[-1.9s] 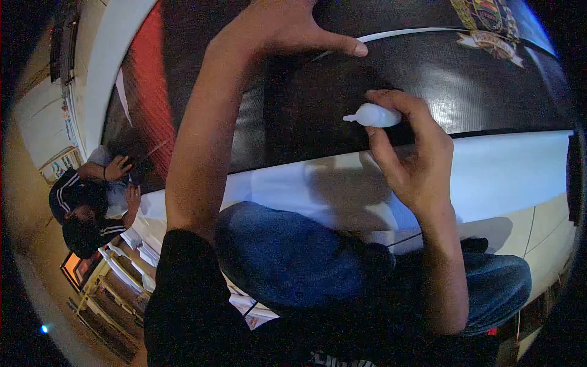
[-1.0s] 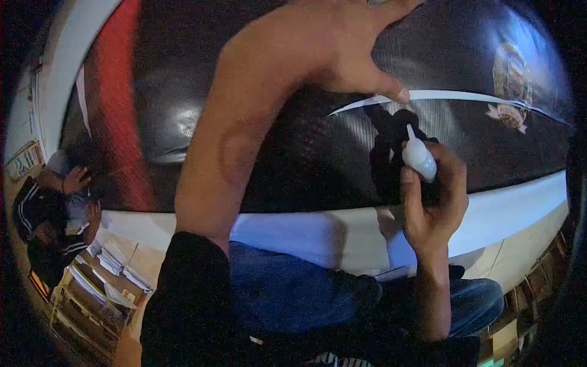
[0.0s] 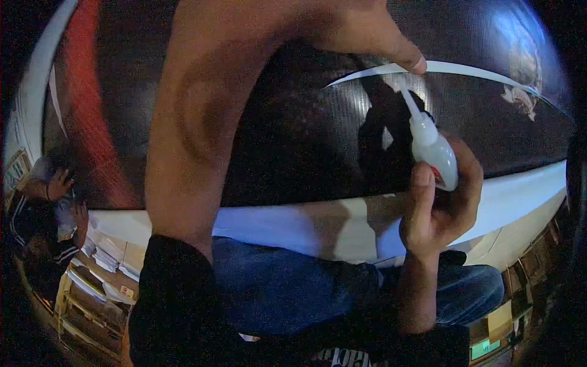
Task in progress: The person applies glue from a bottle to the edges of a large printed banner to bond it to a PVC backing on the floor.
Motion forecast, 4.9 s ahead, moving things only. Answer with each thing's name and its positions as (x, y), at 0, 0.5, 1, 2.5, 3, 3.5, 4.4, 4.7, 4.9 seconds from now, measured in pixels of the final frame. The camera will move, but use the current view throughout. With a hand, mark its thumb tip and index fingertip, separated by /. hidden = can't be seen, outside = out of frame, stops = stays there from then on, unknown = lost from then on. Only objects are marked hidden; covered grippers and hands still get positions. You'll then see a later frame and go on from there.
small white plastic glue bottle: (431, 150) (415, 139) (403, 145) (410, 141) (403, 143) (415, 142) (436, 137) (431, 141) (436, 138)
left hand: (416, 67)/outside (382, 23)/outside (405, 54)/outside unknown
right hand: (411, 166)/(443, 138) (394, 148)/(424, 124) (379, 152)/(411, 127) (388, 145)/(422, 123) (388, 149)/(414, 125) (399, 146)/(423, 123) (415, 138)/(442, 127) stops

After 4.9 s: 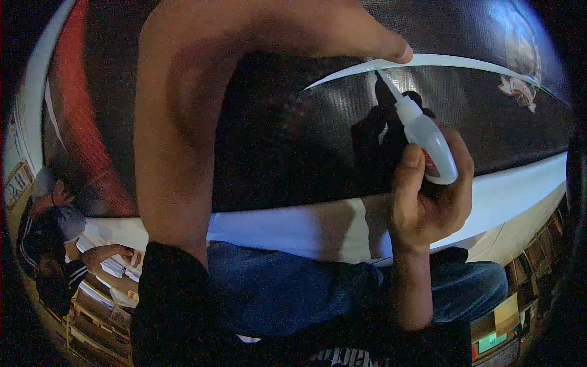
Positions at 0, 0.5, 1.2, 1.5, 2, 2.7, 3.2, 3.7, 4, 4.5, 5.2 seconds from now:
small white plastic glue bottle: (426, 139) (435, 139) (436, 139) (435, 139) (440, 140) (460, 135) (464, 141) (463, 142) (485, 158) (547, 266) (544, 251)
left hand: (404, 62)/outside (383, 28)/outside unknown
right hand: (401, 142)/(431, 126) (416, 142)/(447, 120) (414, 144)/(442, 124) (417, 143)/(446, 122) (420, 144)/(449, 123) (448, 144)/(466, 130) (448, 146)/(471, 135) (442, 148)/(472, 137) (461, 166)/(491, 150) (537, 273)/(555, 247) (537, 257)/(549, 234)

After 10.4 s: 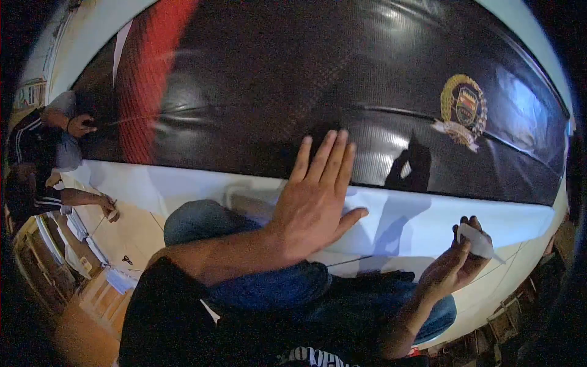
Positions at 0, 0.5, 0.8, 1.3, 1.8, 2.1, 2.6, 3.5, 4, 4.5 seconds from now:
small white plastic glue bottle: (476, 241) (484, 227) (477, 223) (479, 229) (472, 340) (454, 348) (458, 344) hidden hidden hidden
left hand: (367, 210)/(350, 145) (309, 143)/(268, 87) (327, 162)/(288, 104) (349, 149)/(321, 89) (359, 161)/(341, 93) (379, 166)/(359, 97) (385, 179)/(383, 115) (165, 239)/(152, 228) (167, 249)/(154, 236) (170, 246)/(152, 231)
right hand: (470, 243)/(480, 229) (477, 224)/(483, 218) (470, 222)/(480, 215) (469, 225)/(483, 220) (458, 338)/(483, 335) (445, 344)/(464, 345) (451, 343)/(467, 342) unknown

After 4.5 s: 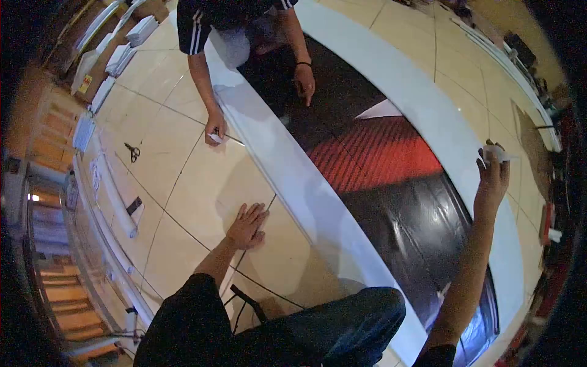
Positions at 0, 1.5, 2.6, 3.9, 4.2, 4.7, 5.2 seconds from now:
small white plastic glue bottle: (495, 154) outside outside (443, 342) (437, 317) (432, 308) (430, 308)
left hand: (263, 234)/(266, 211) (308, 285)/(295, 262) (419, 278)/(428, 254) (432, 283)/(452, 268) (435, 283)/(457, 271) (437, 281)/(457, 268) (436, 283)/(458, 266)
right hand: (496, 155)/(496, 145) outside outside (441, 341)/(445, 337) (434, 315)/(438, 312) (428, 305)/(433, 304) (425, 305)/(431, 302)

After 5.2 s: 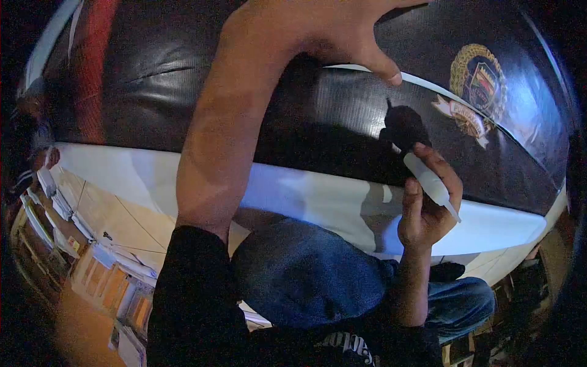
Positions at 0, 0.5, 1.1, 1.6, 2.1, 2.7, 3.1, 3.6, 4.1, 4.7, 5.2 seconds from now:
small white plastic glue bottle: (428, 181) (424, 176) (397, 141) (391, 122) (378, 123) (371, 118) (370, 117) (369, 117) (373, 117) (380, 118) (389, 120)
left hand: (394, 93)/outside (392, 94)/outside (391, 81)/outside (391, 81)/outside unknown
right hand: (407, 178)/(424, 160) (401, 173)/(419, 152) (380, 150)/(401, 127) (370, 128)/(393, 108) (359, 127)/(383, 107) (356, 121)/(376, 99) (361, 121)/(376, 100) (357, 120)/(376, 100) (357, 120)/(378, 100) (368, 119)/(385, 100) (373, 119)/(393, 103)

